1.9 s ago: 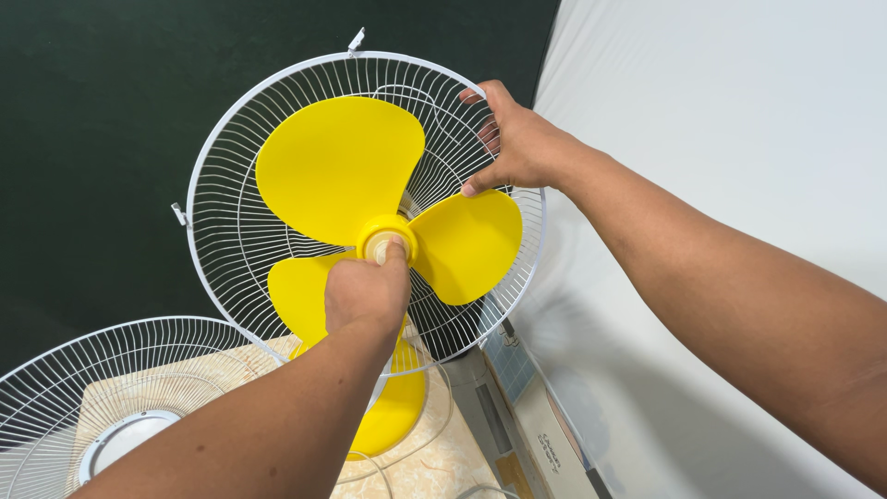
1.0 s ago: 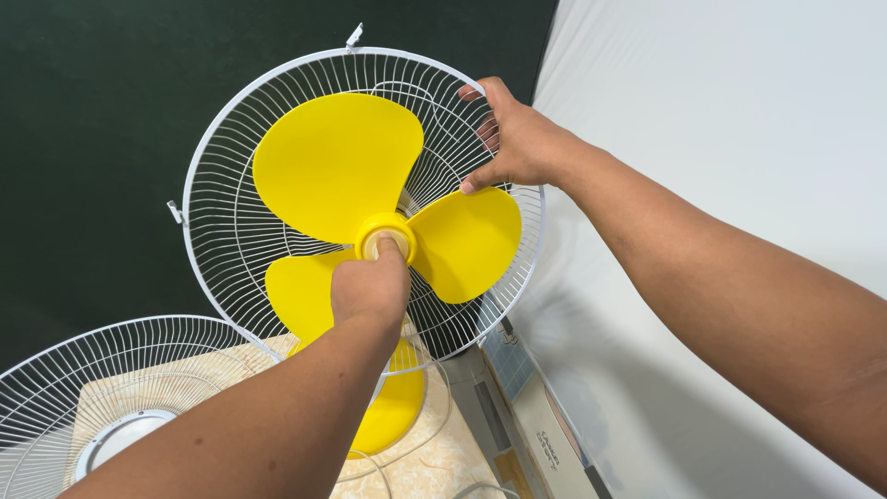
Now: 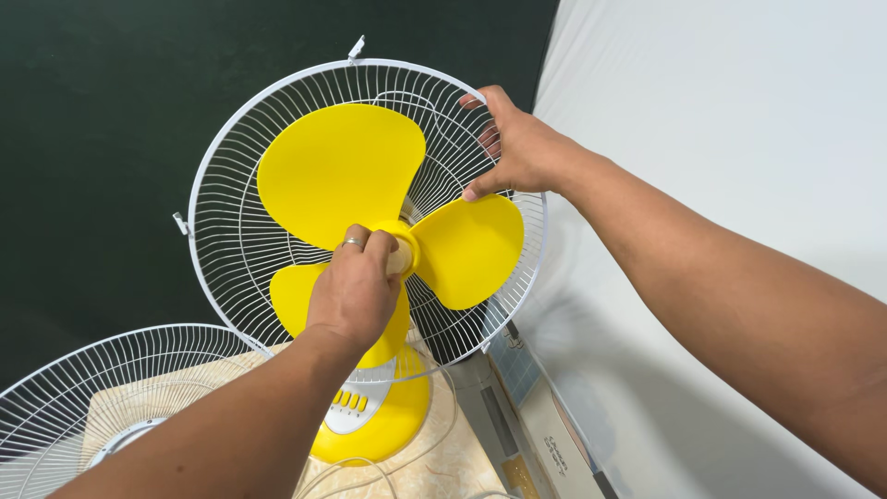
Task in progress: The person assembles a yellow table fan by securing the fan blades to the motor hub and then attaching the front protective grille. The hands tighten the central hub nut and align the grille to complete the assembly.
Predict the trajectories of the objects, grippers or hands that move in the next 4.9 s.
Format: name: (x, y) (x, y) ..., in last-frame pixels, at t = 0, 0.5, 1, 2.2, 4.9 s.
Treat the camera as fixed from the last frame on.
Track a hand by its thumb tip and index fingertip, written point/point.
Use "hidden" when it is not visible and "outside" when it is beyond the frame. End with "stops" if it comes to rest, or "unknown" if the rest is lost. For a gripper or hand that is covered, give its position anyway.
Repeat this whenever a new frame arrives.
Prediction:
left hand: (393, 274)/(389, 253) (398, 274)/(384, 253) (401, 274)/(377, 256) (410, 255)/(383, 289) (389, 247)/(418, 269)
right hand: (469, 205)/(467, 104) (470, 204)/(468, 105) (469, 205)/(468, 103) (470, 204)/(469, 103) (468, 80)/(480, 76)

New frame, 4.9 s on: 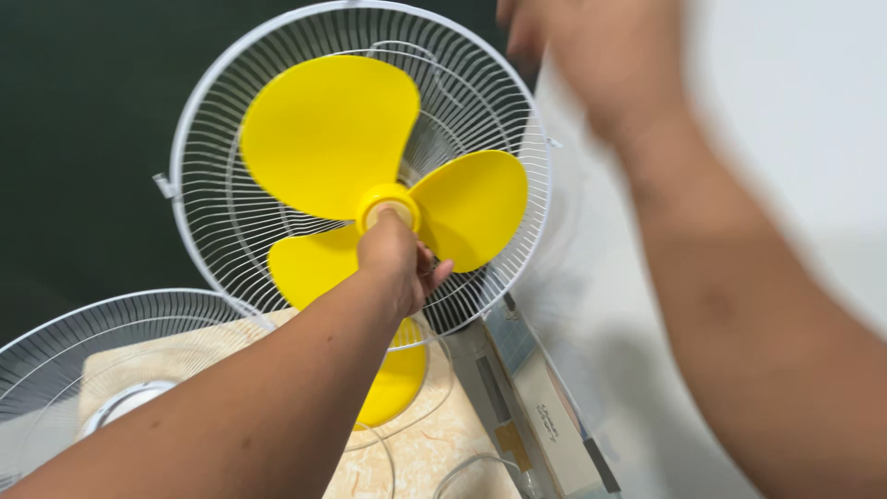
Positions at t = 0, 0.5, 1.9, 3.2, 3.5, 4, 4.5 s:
left hand: (387, 213)/(417, 236) (377, 224)/(396, 252) (247, 185)/(227, 168) (376, 217)/(355, 226) (407, 216)/(407, 246) (408, 230)/(423, 241) (369, 252)/(371, 273)
right hand: (474, 30)/(487, 26) (429, 213)/(440, 196) (506, 150)/(510, 137) (480, 245)/(492, 214) (480, 244)/(483, 233) (480, 239)/(480, 229) (488, 255)/(490, 235)

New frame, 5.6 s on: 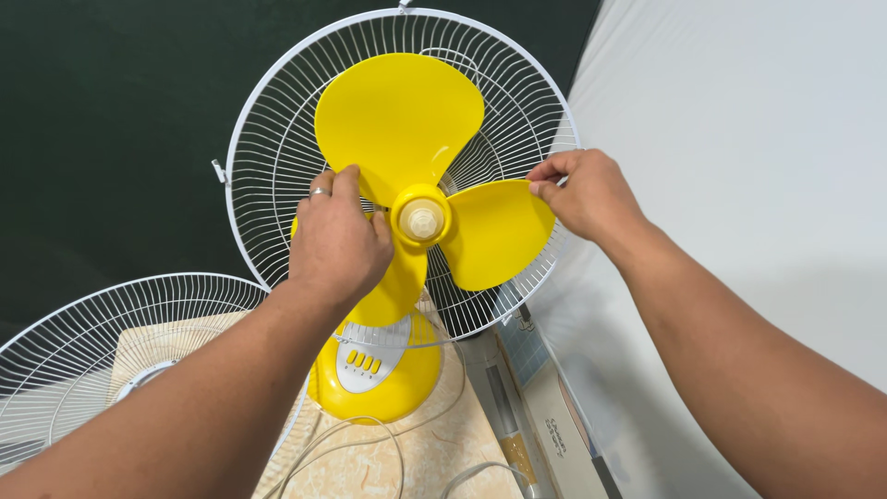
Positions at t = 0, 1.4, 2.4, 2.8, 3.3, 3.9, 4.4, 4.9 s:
left hand: (379, 219)/(346, 168) (417, 174)/(389, 156) (336, 188)/(303, 178) (348, 230)/(311, 219) (361, 172)/(346, 118) (347, 245)/(330, 222) (359, 297)/(341, 268) (370, 318)/(353, 290)
right hand: (536, 188)/(535, 181) (472, 115)/(451, 62) (509, 164)/(515, 109) (470, 140)/(466, 85) (454, 129)/(438, 67) (500, 163)/(501, 103) (465, 169)/(457, 114) (446, 196)/(434, 148)

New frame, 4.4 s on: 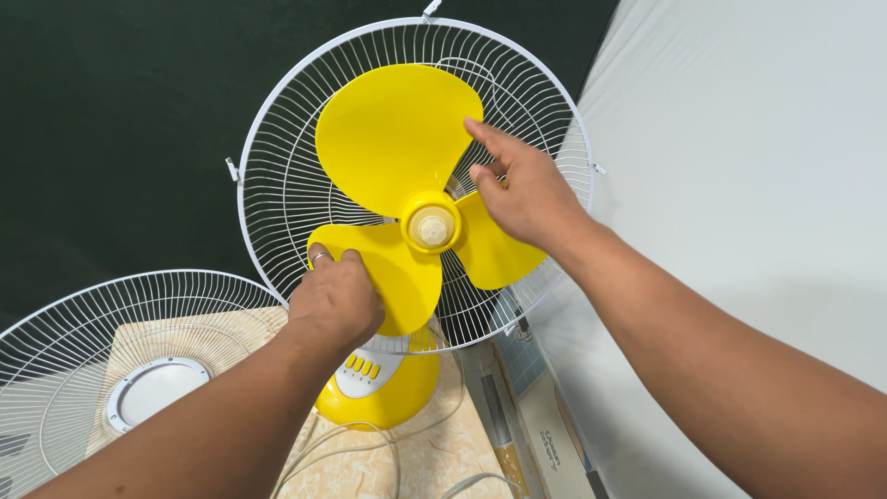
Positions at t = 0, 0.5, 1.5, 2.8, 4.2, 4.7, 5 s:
yellow three-blade fan propeller: (431, 222) (429, 221) (434, 224) (428, 225) (418, 243) stops
left hand: (362, 297)/(345, 267) (372, 319)/(356, 290) (392, 198)/(377, 120) (366, 315)/(338, 252) (327, 388)/(307, 351) (253, 473)/(236, 439) outside/(257, 475)
right hand: (474, 174)/(469, 118) (454, 199)/(444, 151) (432, 220)/(416, 182) (427, 235)/(429, 198) (432, 305)/(434, 259) (418, 359)/(414, 314) (399, 387)/(393, 350)

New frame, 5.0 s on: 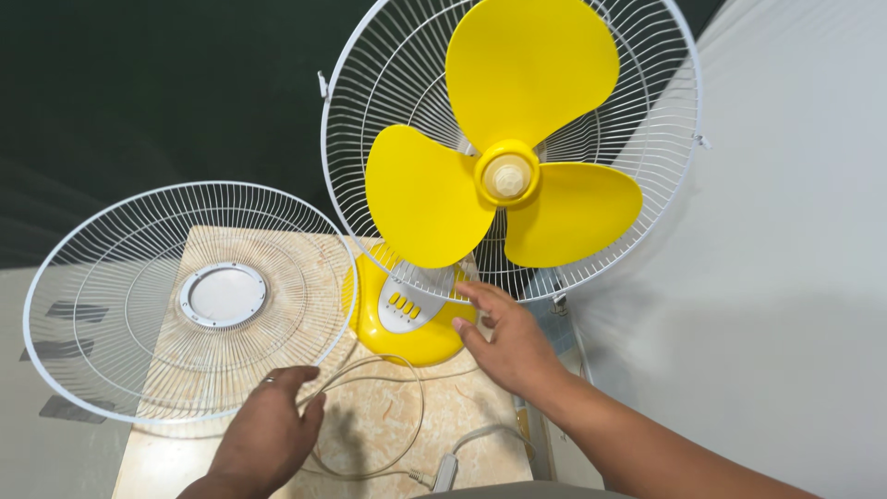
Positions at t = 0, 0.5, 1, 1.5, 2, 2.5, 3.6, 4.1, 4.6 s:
white wire front grille with center badge: (223, 295) (223, 295) (223, 295) (223, 295) (223, 295) (223, 295) (223, 295) (227, 303) (240, 321)
white extension cord socket: (445, 473) (445, 473) (456, 479) (447, 485) (427, 456) (430, 444) (431, 434) stops
left hand: (319, 400)/(311, 374) (328, 475)/(328, 448) outside/(310, 474) (324, 498)/(317, 471) (390, 462)/(394, 431) (399, 436)/(400, 438) (306, 448)/(295, 434) (222, 431)/(226, 425) (228, 449)/(228, 425)
right hand: (458, 325)/(456, 288) (445, 427)/(452, 402) (455, 468)/(466, 493) (449, 467)/(458, 465) (434, 436)/(440, 441) (434, 420)/(445, 428) (450, 452)/(467, 462) (466, 440)/(478, 445) (420, 415)/(428, 415)

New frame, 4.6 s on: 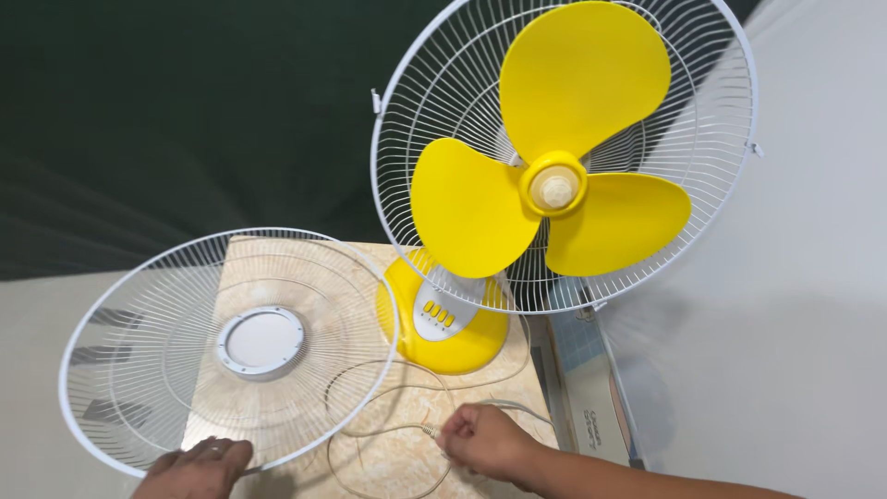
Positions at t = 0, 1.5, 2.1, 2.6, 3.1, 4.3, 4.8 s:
white wire front grille with center badge: (261, 342) (323, 385) (335, 363) (320, 363) (312, 360) (359, 434) (362, 424)
left hand: (243, 474)/(243, 448) (353, 415)/(340, 402) (335, 380)/(326, 363) (343, 352)/(318, 343) (342, 313)/(309, 304) (352, 249)/(314, 256) (204, 247)/(194, 278)
right hand: (440, 441)/(448, 441) (415, 405)/(403, 386) (417, 410)/(403, 354) (416, 385)/(405, 340) (428, 360)/(411, 304) (492, 333)/(483, 310) (517, 327)/(503, 313)

